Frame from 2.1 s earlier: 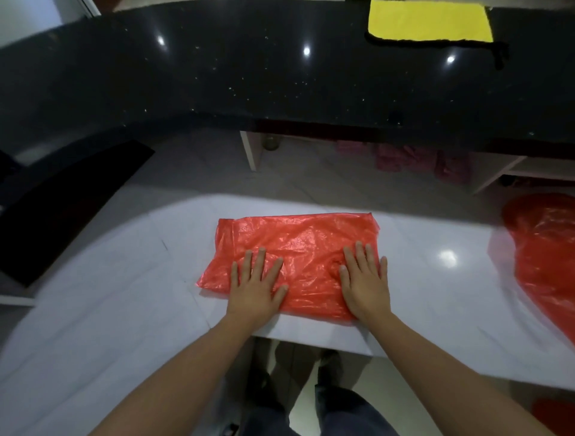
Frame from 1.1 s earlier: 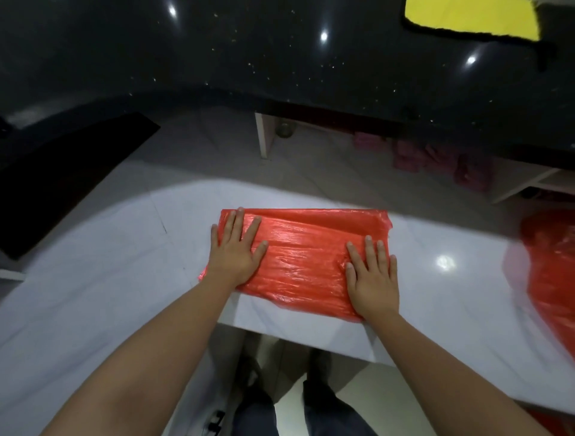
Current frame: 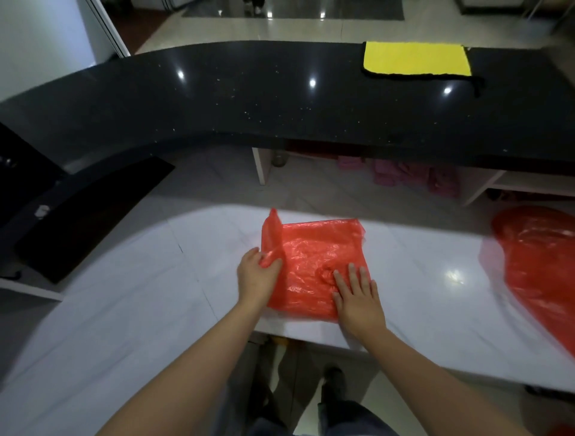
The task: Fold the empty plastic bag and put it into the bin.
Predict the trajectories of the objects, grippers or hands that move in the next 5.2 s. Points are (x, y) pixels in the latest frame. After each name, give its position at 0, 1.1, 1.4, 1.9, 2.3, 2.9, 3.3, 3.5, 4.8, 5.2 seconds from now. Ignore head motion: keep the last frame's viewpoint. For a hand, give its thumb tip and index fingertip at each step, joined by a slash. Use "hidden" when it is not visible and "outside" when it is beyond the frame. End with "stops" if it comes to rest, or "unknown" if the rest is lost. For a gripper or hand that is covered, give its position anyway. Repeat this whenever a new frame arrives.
folded red plastic bag: (313, 266) (320, 246) (306, 239) (325, 242) (330, 247) (321, 252) (306, 273) (306, 272) (305, 265) (306, 266)
left hand: (280, 258)/(276, 261) (266, 244)/(265, 244) (266, 237)/(269, 235) (322, 251)/(318, 249) (345, 276)/(343, 268) (331, 312)/(342, 290) (315, 276)/(310, 265) (327, 299)/(316, 263) (302, 287)/(293, 268) (303, 272)/(301, 259)
right hand: (336, 291)/(339, 267) (291, 267)/(297, 242) (279, 267)/(284, 245) (335, 281)/(331, 261) (361, 287)/(347, 267) (321, 239)/(325, 224) (323, 252)/(323, 234) (328, 241)/(325, 226) (310, 261)/(310, 244) (318, 272)/(324, 251)

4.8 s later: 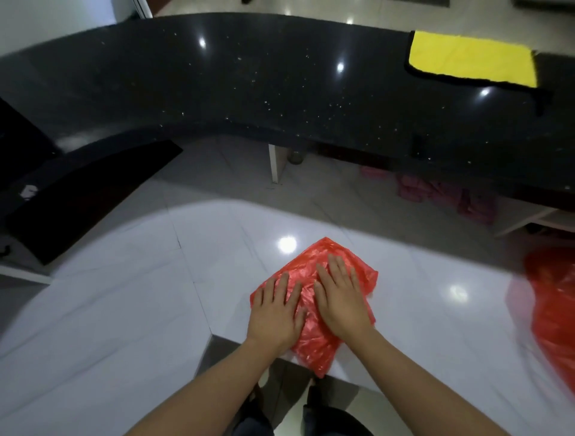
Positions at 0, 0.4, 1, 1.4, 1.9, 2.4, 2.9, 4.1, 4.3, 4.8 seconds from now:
folded red plastic bag: (314, 301) (319, 305) (320, 304) (321, 303) (321, 304) (318, 305) (310, 302) (297, 288) stops
red plastic bag with handles: (553, 306) (553, 306) (553, 306) (553, 306) (553, 306) (553, 306) (553, 306) outside outside (504, 312)
left hand: (305, 306)/(297, 282) (308, 292)/(307, 274) (315, 298)/(312, 266) (306, 322)/(305, 291) (313, 307)/(309, 285) (316, 279)/(314, 254) (334, 270)/(331, 256) outside (560, 356)/outside (573, 271)/(495, 234)
right hand: (317, 280)/(320, 259) (325, 294)/(334, 270) (325, 299)/(333, 273) (324, 321)/(335, 295) (324, 310)/(333, 287) (335, 278)/(342, 256) (402, 295)/(403, 277) outside outside outside

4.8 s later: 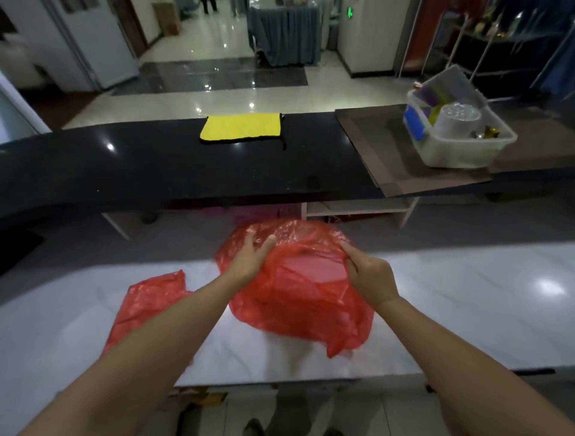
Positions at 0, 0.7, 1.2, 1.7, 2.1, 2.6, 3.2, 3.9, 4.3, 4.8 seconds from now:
red plastic bag with handles: (296, 283) (241, 314) (258, 277) (253, 313) (260, 314) (271, 309) (293, 286) (284, 220) (283, 290) (261, 281)
left hand: (276, 237)/(255, 230) (228, 323)/(219, 323) (243, 298)/(247, 290) (246, 289)/(241, 289) (227, 248)/(221, 233) (222, 261)/(220, 246) (250, 269)/(248, 251) (204, 180)/(213, 175) (213, 319)/(222, 319) (289, 353)/(293, 323)
right hand: (351, 255)/(343, 242) (285, 284)/(294, 277) (308, 258)/(304, 258) (281, 334)/(284, 327) (308, 283)/(319, 274) (318, 277)/(320, 277) (345, 242)/(347, 244) (355, 178)/(356, 177) (341, 320)/(340, 323) (318, 321)/(315, 328)

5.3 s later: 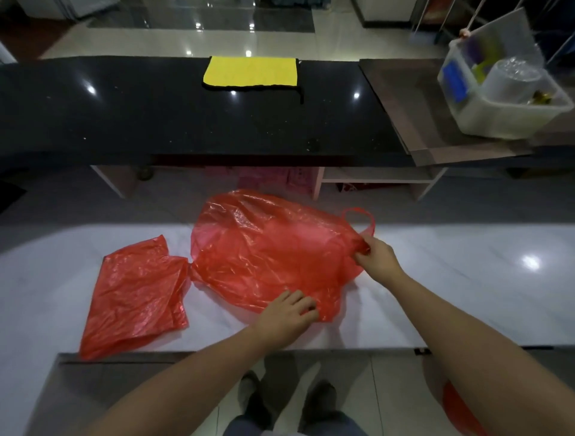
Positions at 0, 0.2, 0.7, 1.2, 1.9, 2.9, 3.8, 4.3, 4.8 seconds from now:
red plastic bag with handles: (274, 253) (280, 250) (295, 257) (293, 258) (297, 257) (295, 269) (308, 280) (314, 293) (292, 311)
left hand: (305, 321)/(315, 314) (286, 337)/(300, 332) (315, 323)/(322, 306) (205, 278)/(214, 254) (215, 295)/(222, 290) (264, 303)/(270, 285) (277, 259)/(267, 226) (274, 280)/(256, 248) (270, 271)/(261, 246)
right hand: (355, 253)/(350, 241) (375, 238)/(370, 236) (381, 233)/(384, 215) (280, 294)/(277, 283) (256, 272)/(250, 257) (291, 282)/(292, 270) (309, 254)/(319, 228) (327, 276)/(333, 254) (299, 259)/(303, 240)

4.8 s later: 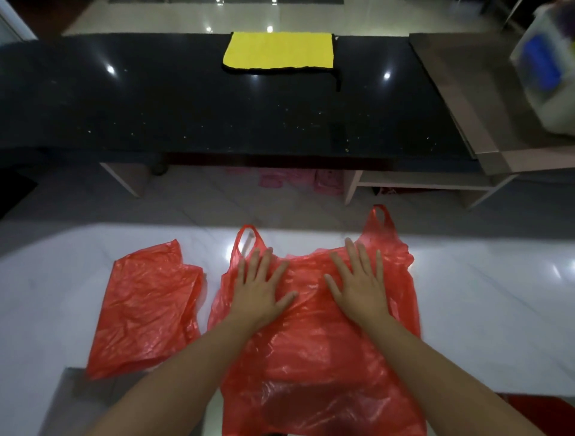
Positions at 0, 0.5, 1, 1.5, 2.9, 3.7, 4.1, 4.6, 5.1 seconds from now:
red plastic bag with handles: (319, 337) (326, 318) (322, 310) (326, 314) (324, 293) (340, 324) (310, 308) (305, 314) (356, 331)
left hand: (295, 290)/(285, 258) (295, 269)/(285, 238) (296, 280)/(291, 263) (290, 344)/(283, 307) (288, 343)/(283, 306) (334, 352)/(333, 316) (286, 323)/(292, 308) (272, 334)/(278, 312) (372, 323)/(378, 295)
right hand: (328, 276)/(333, 253) (354, 259)/(361, 235) (354, 276)/(357, 256) (354, 328)/(361, 298) (363, 337)/(371, 307) (398, 305)/(399, 313) (324, 300)/(322, 307) (357, 299)/(352, 305) (434, 333)/(423, 347)

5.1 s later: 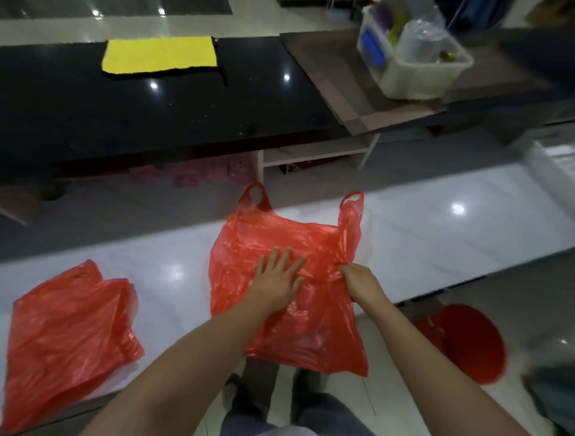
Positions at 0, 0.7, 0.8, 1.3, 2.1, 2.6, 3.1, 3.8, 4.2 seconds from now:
red plastic bag with handles: (287, 288) (289, 263) (280, 260) (260, 264) (260, 260) (280, 252) (278, 259) (274, 266) (271, 270)
left hand: (301, 278)/(302, 255) (241, 275)/(242, 261) (240, 283)/(245, 266) (219, 282)/(208, 277) (213, 319)/(214, 302) (258, 319)/(242, 303) (228, 336)/(230, 352) (244, 286)/(227, 263) (243, 293)/(223, 267)
right hand: (343, 265)/(336, 277) (292, 236)/(290, 237) (276, 241)/(273, 242) (240, 266)/(252, 251) (265, 260)/(264, 258) (267, 274)/(275, 250) (262, 271)/(277, 247) (243, 266)/(247, 240) (246, 278)/(241, 253)

